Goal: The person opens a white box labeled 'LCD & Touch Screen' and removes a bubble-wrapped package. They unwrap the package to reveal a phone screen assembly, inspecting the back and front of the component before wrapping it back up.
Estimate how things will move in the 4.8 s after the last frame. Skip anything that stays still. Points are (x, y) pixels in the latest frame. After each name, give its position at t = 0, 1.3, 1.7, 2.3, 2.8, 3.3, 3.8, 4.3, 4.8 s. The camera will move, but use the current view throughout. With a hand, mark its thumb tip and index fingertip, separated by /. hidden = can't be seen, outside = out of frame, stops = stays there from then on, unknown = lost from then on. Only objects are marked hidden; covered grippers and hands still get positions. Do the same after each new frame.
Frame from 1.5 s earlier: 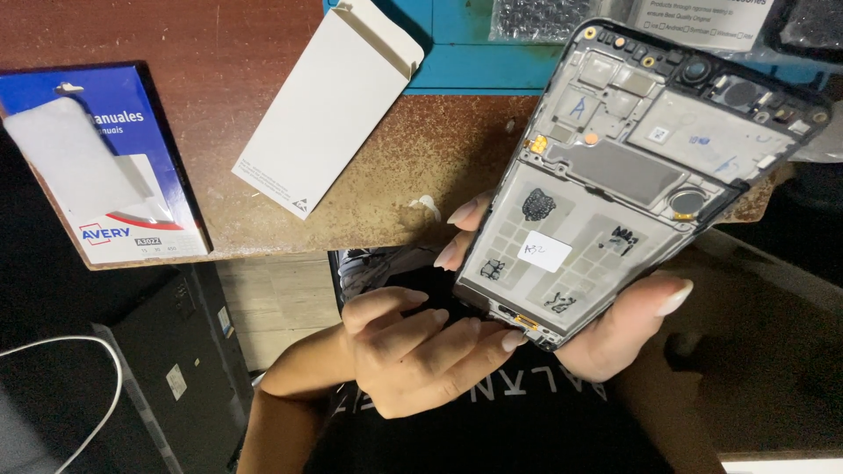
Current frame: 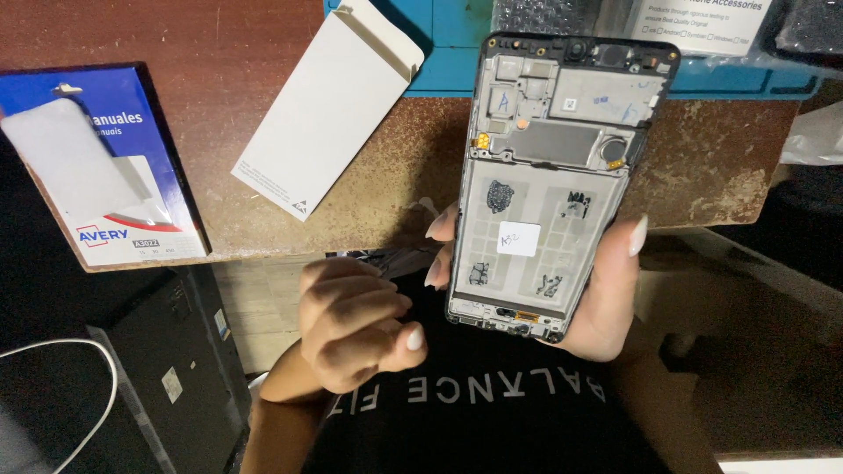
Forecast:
phone screen assembly: (556, 191) (491, 198) (456, 145) (509, 137) (436, 328) (422, 335) (429, 332) (448, 338) (444, 362)
white LCD box with handwriting: (328, 113) (322, 115) (324, 122) (355, 143) (372, 198) (336, 195) (336, 209) (330, 206) (324, 200)
left hand: (421, 330)/(393, 337) (386, 149)/(300, 52) (407, 90)/(343, 40) (452, 133)/(319, 8) (471, 213)/(353, 102) (444, 207)/(282, 102) (460, 269)/(263, 114) (441, 238)/(277, 109) (434, 214)/(249, 136)
right hand: (647, 225)/(459, 207) (508, 206)/(453, 125) (471, 170)/(472, 101) (514, 184)/(534, 100) (503, 290)/(452, 322) (498, 301)/(439, 325) (475, 313)/(438, 316) (526, 296)/(454, 355) (509, 302)/(450, 383)

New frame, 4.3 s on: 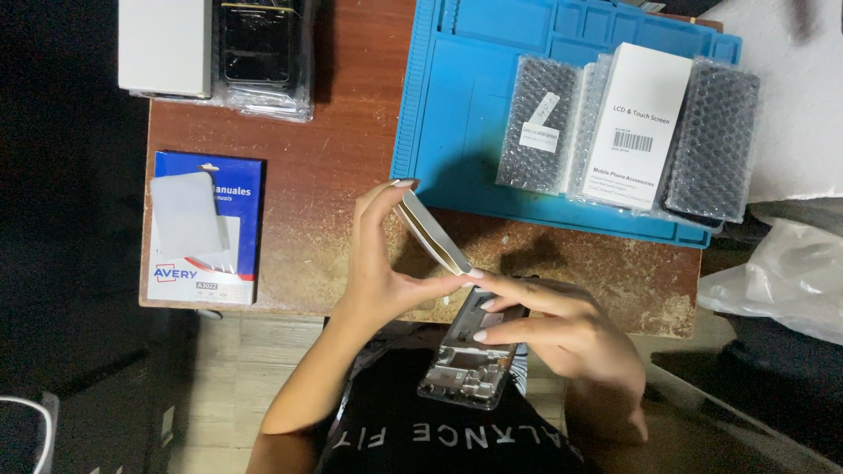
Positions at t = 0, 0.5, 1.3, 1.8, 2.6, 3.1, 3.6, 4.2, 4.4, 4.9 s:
phone screen assembly: (477, 345) (473, 363) (617, 275) (544, 233) (436, 225) (434, 227) (441, 228) (444, 228) (445, 236) (450, 236)
white LCD box with handwriting: (429, 234) (431, 228) (441, 229) (442, 232) (436, 234) (431, 235) (437, 238) (444, 228) (446, 230) (451, 228)
left hand: (475, 279)/(405, 186) (474, 261)/(398, 193) (477, 270)/(416, 192) (482, 259)/(412, 191) (481, 245)/(405, 192) (467, 240)/(390, 193) (483, 247)/(382, 192) (481, 260)/(382, 208) (487, 258)/(390, 212) (476, 251)/(416, 226)
right hand: (530, 322)/(483, 351) (517, 329)/(480, 367) (574, 290)/(590, 282) (488, 243)/(497, 238) (459, 246)/(454, 231) (475, 253)/(461, 255) (496, 243)/(493, 228) (510, 234)/(511, 241) (505, 242)/(500, 248) (489, 249)/(479, 236)

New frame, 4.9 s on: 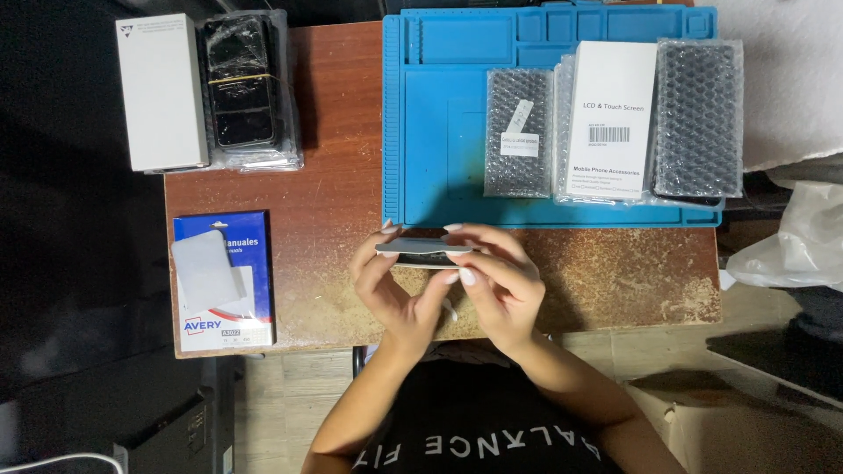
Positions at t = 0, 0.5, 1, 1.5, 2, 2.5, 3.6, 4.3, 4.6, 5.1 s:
white LCD box with handwriting: (424, 252) (428, 255) (428, 258) (427, 254) (425, 252) (423, 255) (421, 249) (417, 249) (425, 241) (449, 222)
left hand: (454, 269)/(391, 255) (392, 265)/(365, 250) (431, 279)/(403, 250) (404, 262)/(398, 243) (407, 259)/(400, 252) (411, 268)/(401, 266) (411, 267)/(405, 260) (356, 193)/(357, 187) (375, 188)/(377, 175) (428, 210)/(413, 164)
right hand: (461, 267)/(450, 256) (462, 256)/(474, 234) (449, 265)/(457, 246) (452, 257)/(453, 239) (453, 253)/(449, 246) (455, 265)/(444, 262) (441, 263)/(442, 245) (456, 280)/(448, 235) (472, 258)/(448, 238) (498, 256)/(467, 242)

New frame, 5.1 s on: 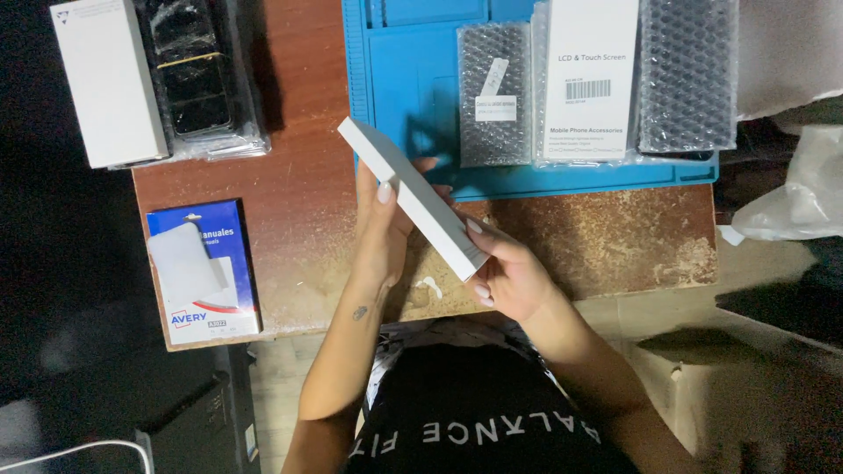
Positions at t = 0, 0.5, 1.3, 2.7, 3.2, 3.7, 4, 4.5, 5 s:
white LCD box with handwriting: (414, 198) (456, 143) (502, 88) stops
white LCD box with triangle logo: (108, 80) (108, 80) (108, 80) (70, 107) (272, 194) (365, 229) (375, 242) (268, 248) (287, 222)
left hand: (387, 186)/(374, 138) (446, 137)/(420, 108) (476, 105)/(453, 69) (102, 130)/(41, 130) (241, 262)/(311, 207) (326, 295)/(398, 244) (338, 318)/(399, 264) (246, 318)/(290, 250) (260, 300)/(298, 239)
right hand: (472, 229)/(442, 216) (478, 226)/(438, 230) (481, 242)/(455, 253) unknown

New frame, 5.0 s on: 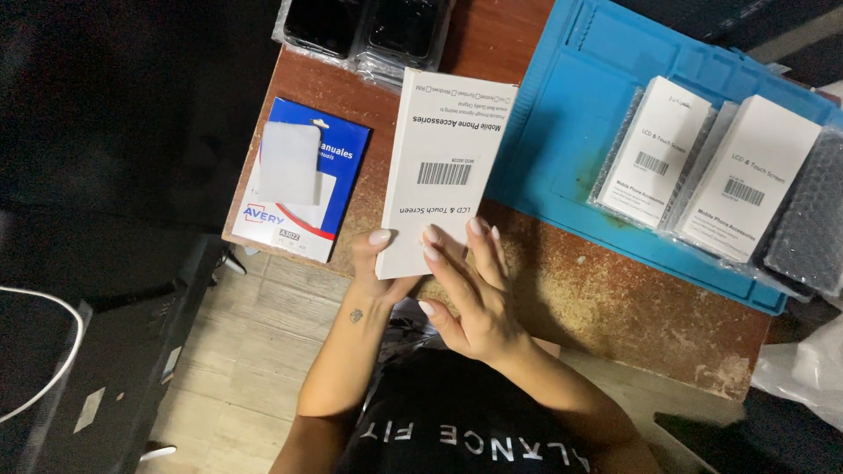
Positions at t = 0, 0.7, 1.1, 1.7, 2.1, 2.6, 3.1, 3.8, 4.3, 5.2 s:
white LCD box with triangle logo: (444, 175) (377, 140) (443, 165) (562, 217) (564, 242) (556, 234) (530, 242) (541, 242) (531, 246) (528, 247)
left hand: (384, 234)/(436, 195) (338, 206)/(396, 152) (440, 239)/(427, 159) (505, 260)/(513, 188) (514, 250)/(499, 169) (490, 243)/(432, 169) (499, 215)/(510, 171) (553, 267)/(584, 219) (562, 292)/(585, 228) (578, 306)/(596, 263)
right hand: (423, 305)/(427, 250) (435, 267)/(422, 261) (462, 253)/(459, 255) (586, 251)/(605, 216) (584, 291)/(615, 261) (574, 273)/(599, 256) (531, 288)/(548, 266) (582, 301)/(585, 266) (560, 296)/(568, 263) (549, 298)/(562, 287)

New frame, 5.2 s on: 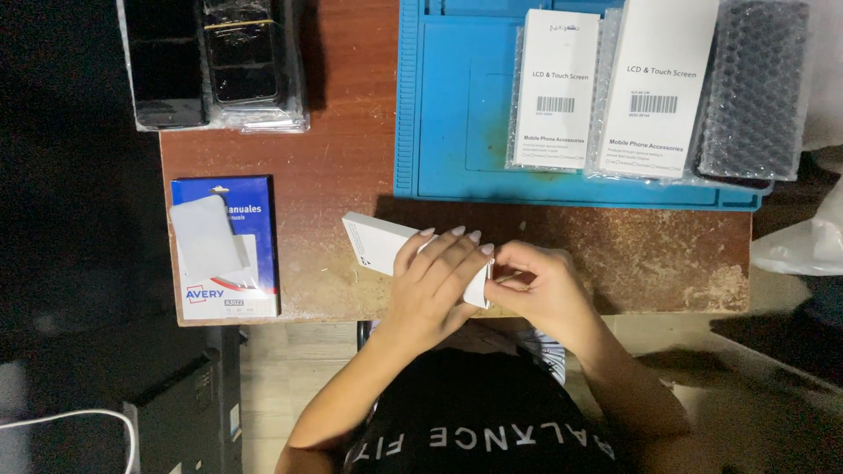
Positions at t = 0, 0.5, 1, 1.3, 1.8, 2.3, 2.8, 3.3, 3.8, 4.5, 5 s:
white LCD box with triangle logo: (416, 257) (419, 256) (428, 256) (430, 251) (415, 247) (364, 225) (336, 192) (349, 176) stops
bubble-wrapped screen package: hidden hidden hidden hidden hidden (497, 232) (519, 252) (502, 256) (484, 270) stops
left hand: (498, 292)/(491, 249) (497, 293)/(480, 235) (504, 304)/(470, 231) (499, 293)/(465, 229) (489, 274)/(495, 230) (431, 250)/(439, 188) (400, 212)/(369, 132) (492, 289)/(495, 251) (496, 290)/(483, 288) (491, 290)/(476, 296) (485, 285)/(466, 284)
right hand: (481, 286)/(490, 271) (484, 292)/(488, 268) (499, 274)/(493, 273) (507, 265)/(499, 258) (488, 260)/(493, 263) (555, 240)/(557, 242) (605, 235)/(608, 237) (560, 239)/(563, 237) (512, 259)/(512, 245) (501, 252)/(507, 226) (504, 262)/(511, 238)

